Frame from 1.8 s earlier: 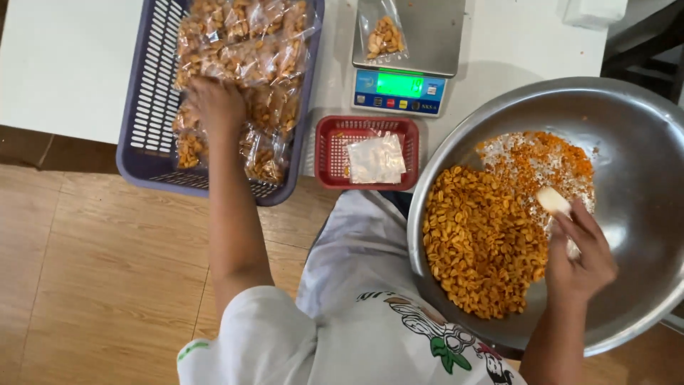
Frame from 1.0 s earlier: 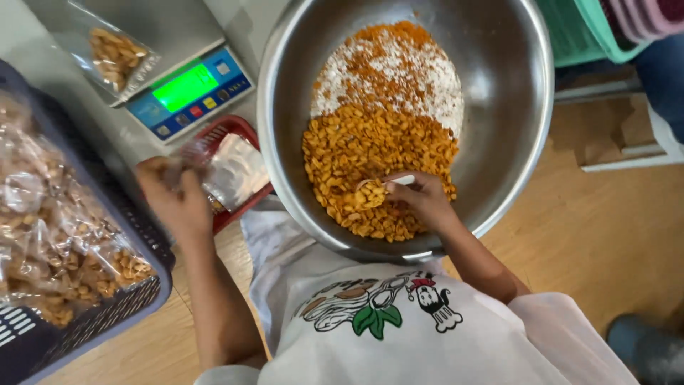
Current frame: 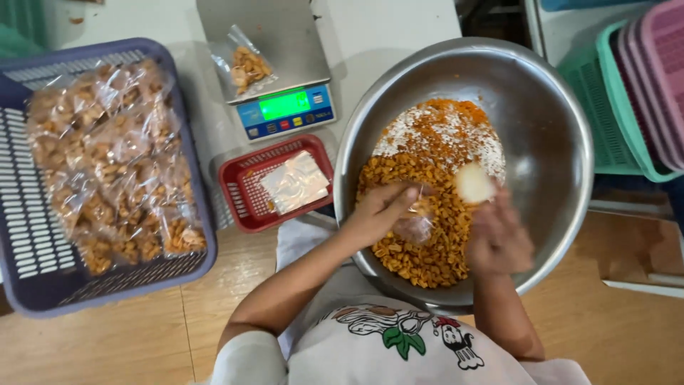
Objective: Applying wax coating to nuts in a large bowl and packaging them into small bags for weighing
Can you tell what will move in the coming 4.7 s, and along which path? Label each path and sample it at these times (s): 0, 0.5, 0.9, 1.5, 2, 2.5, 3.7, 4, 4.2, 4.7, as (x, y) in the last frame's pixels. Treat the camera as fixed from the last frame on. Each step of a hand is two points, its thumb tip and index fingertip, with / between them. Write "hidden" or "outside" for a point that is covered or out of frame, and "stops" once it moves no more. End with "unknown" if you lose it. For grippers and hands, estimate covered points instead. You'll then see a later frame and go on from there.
small white plastic scoop: (474, 183) (508, 192) (459, 172) (421, 233) (413, 224) (424, 172) (447, 183) (418, 171) (418, 193) (418, 238)
small clear bag of nuts: (246, 65) (189, 45) (172, 194) hidden hidden hidden hidden hidden hidden hidden
small clear bag of nuts: (415, 217) (255, 75) (255, 75) (255, 75) (255, 75) (255, 75) (154, 86) (163, 207) hidden hidden
small clear bag of nuts: hidden hidden hidden (283, 175) (377, 227) (386, 212) (250, 84) stops
left hand: (420, 192)/(430, 184) (185, 39)/(173, 39) (186, 194)/(185, 208) (275, 179)/(271, 171) (363, 230)/(366, 226) (391, 226)/(396, 198) (143, 85)/(114, 82) (158, 198)/(122, 201) (239, 177)/(220, 174) (278, 179)/(267, 180)
right hand: (478, 213)/(478, 207) (512, 217)/(518, 209) (469, 189)/(469, 184) (432, 238)/(424, 231) (436, 221)/(435, 212) (436, 199)/(436, 189) (461, 201)/(460, 189) (437, 187)/(429, 180) (416, 176)/(410, 172) (426, 243)/(422, 238)

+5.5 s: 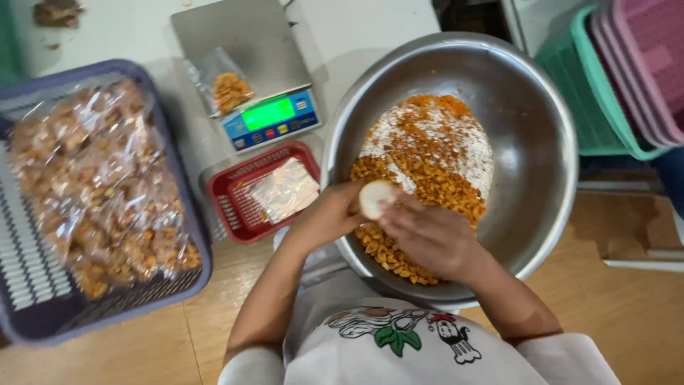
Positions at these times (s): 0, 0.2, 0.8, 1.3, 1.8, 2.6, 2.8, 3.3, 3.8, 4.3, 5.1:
small white plastic scoop: (377, 199) (440, 171) (400, 198) (395, 193) (402, 209) (408, 174) (449, 170) (395, 187) (363, 155) (462, 222) (412, 196)
small clear bag of nuts: (227, 88) (227, 88) (196, 50) (372, 227) (236, 73) (238, 86) (238, 86) (110, 84) (75, 233) hidden hidden
small clear bag of nuts: (360, 217) (388, 213) (244, 79) (244, 79) (301, 132) (388, 212) (363, 194) (238, 85) stops
small clear bag of nuts: hidden hidden hidden hidden hidden hidden hidden hidden hidden (278, 168) (385, 225)
left hand: (378, 225)/(378, 192) (385, 188)/(390, 174) (171, 47)/(165, 75) (377, 247)/(380, 204) (212, 55)/(203, 57) (393, 231)/(402, 195) (348, 176)/(347, 168) (152, 84)/(136, 88) (137, 221)/(82, 225) (272, 177)/(263, 172) (391, 231)/(391, 213)
right hand: (406, 229)/(397, 221) (444, 203)/(444, 194) (414, 211)/(410, 197) (418, 217)/(413, 201) (414, 221)/(407, 212) (430, 201)/(422, 190) (458, 193)/(456, 183) (405, 198)/(400, 190) (376, 175)/(370, 170) (465, 236)/(466, 227) (441, 201)/(432, 190)

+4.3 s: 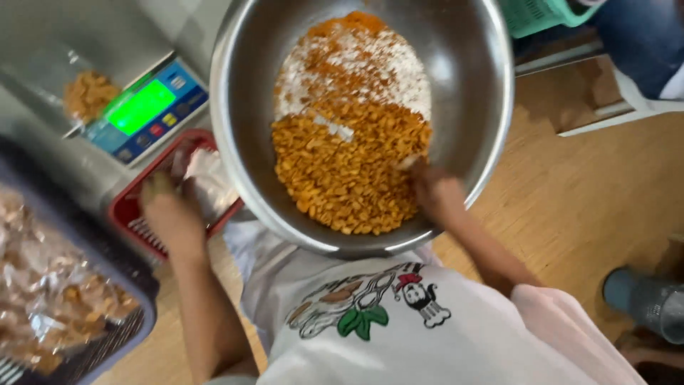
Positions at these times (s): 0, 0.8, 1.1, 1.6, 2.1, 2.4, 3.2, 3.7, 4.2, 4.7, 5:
small white plastic scoop: (407, 164) (325, 174) (317, 162) (407, 136) (408, 123) (435, 126) (339, 190) (322, 174) (324, 176) (384, 137) (397, 143)
small clear bag of nuts: (85, 93) (85, 93) (85, 93) (85, 93) outside hidden hidden hidden hidden hidden hidden
small clear bag of nuts: (184, 176) (309, 213) (301, 181) (25, 87) (51, 95) (51, 95) (51, 95) (51, 95) (51, 95) (51, 95) outside
small clear bag of nuts: hidden hidden hidden hidden hidden hidden (245, 218) (310, 203) (307, 208) (12, 130) (67, 105)
left hand: (188, 184)/(174, 183) (320, 215)/(315, 194) (323, 189)/(312, 154) (19, 77)/(18, 70) outside (70, 243)/(59, 235) (230, 212)/(237, 217) (320, 209)/(315, 174) (335, 221)/(318, 188) (27, 93)/(33, 84) outside
right hand: (413, 177)/(412, 167) (358, 170)/(344, 160) (349, 192)/(343, 182) (430, 161)/(429, 135) (426, 144)/(427, 119) (438, 142)/(436, 128) (355, 180)/(352, 171) (350, 197)/(337, 187) (353, 191)/(337, 179) (401, 155)/(403, 141) (416, 154)/(412, 144)

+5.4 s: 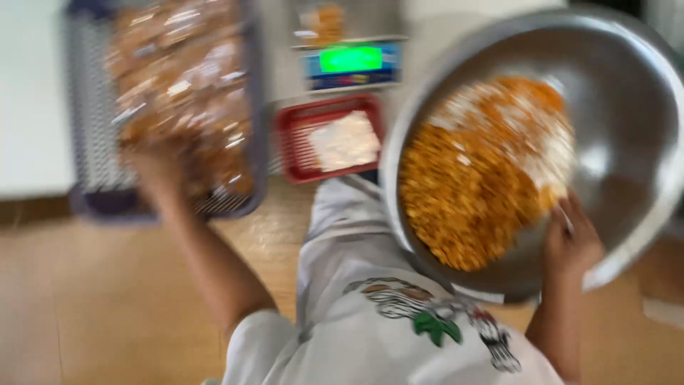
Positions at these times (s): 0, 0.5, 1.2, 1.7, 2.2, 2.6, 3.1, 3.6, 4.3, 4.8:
small white plastic scoop: (552, 198) (494, 204) (445, 202) (457, 177) (550, 182) (467, 160) (479, 173) (498, 173) (478, 167) (526, 179)
small clear bag of nuts: (324, 22) (324, 22) (324, 22) (324, 22) (324, 22) outside (427, 199) (309, 18) (316, 17) (316, 17)
small clear bag of nuts: hidden (334, 135) (390, 187) (422, 198) (287, 34) (332, 21) (332, 21) (373, 98) (422, 193) (367, 72)
left hand: (168, 144)/(134, 140) (334, 144)/(324, 130) (390, 176)/(393, 168) (441, 204)/(455, 167) (299, 23)/(298, 14) outside (436, 219)/(456, 169) outside (428, 207)/(447, 169) (352, 77)/(355, 63)
right hand: (561, 211)/(562, 201) (482, 226)/(483, 222) (470, 202)/(469, 192) (474, 213)/(462, 199) (547, 209)/(553, 200) (473, 178)/(463, 174) (499, 196)/(497, 176) (515, 189)/(515, 177) (500, 186)/(496, 166) (553, 200)/(557, 184)

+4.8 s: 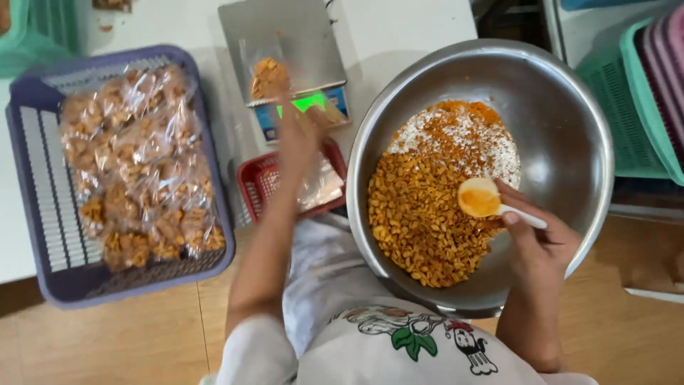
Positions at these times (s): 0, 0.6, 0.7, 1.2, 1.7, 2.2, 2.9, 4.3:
small white plastic scoop: (479, 198) (473, 185) (445, 168) (435, 232) (429, 221) (425, 205) (452, 208) (430, 204)
small clear bag of nuts: (267, 74) (172, 75) (179, 63) (177, 67) (175, 71) (173, 77) (173, 77) hidden
small clear bag of nuts: (324, 115) (273, 77) (273, 77) (273, 77) (273, 77) (273, 77) (225, 50) (276, 76)
small clear bag of nuts: hidden hidden hidden (302, 167) (357, 210) (399, 222) (271, 77) (236, 46)
left hand: (311, 121)/(312, 108) (176, 55)/(152, 47) (206, 56)/(162, 53) (300, 177)/(293, 167) (349, 200)/(355, 198) (415, 230)/(417, 197) (222, 37)/(206, 39) (212, 36)/(177, 31)
right hand: (505, 215)/(506, 200) (491, 199)/(488, 187) (460, 185)/(455, 176) (445, 241)/(438, 235) (451, 218)/(448, 209) (454, 231)/(436, 222) (469, 226)/(464, 215) (442, 217)/(434, 203)

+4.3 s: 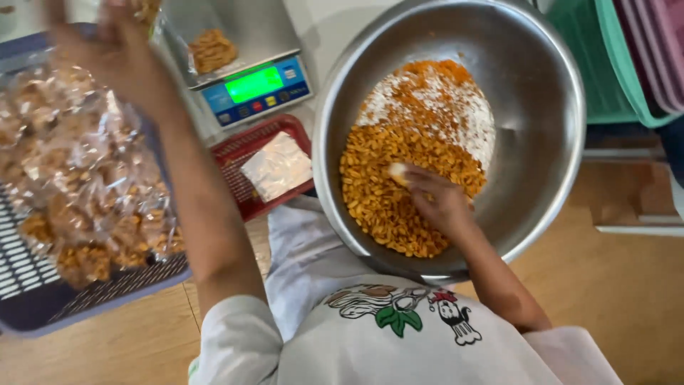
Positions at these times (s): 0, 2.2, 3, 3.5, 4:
small white plastic scoop: (400, 173) (372, 151) (399, 199) (388, 180) (399, 180)
small clear bag of nuts: (144, 13) (214, 50) stops
small clear bag of nuts: hidden hidden (257, 160) (369, 211) (354, 212)
right hand: (413, 185)/(404, 172) (397, 167)/(385, 160) (419, 195)/(415, 187) (424, 199)/(406, 189) (420, 186)/(408, 177)

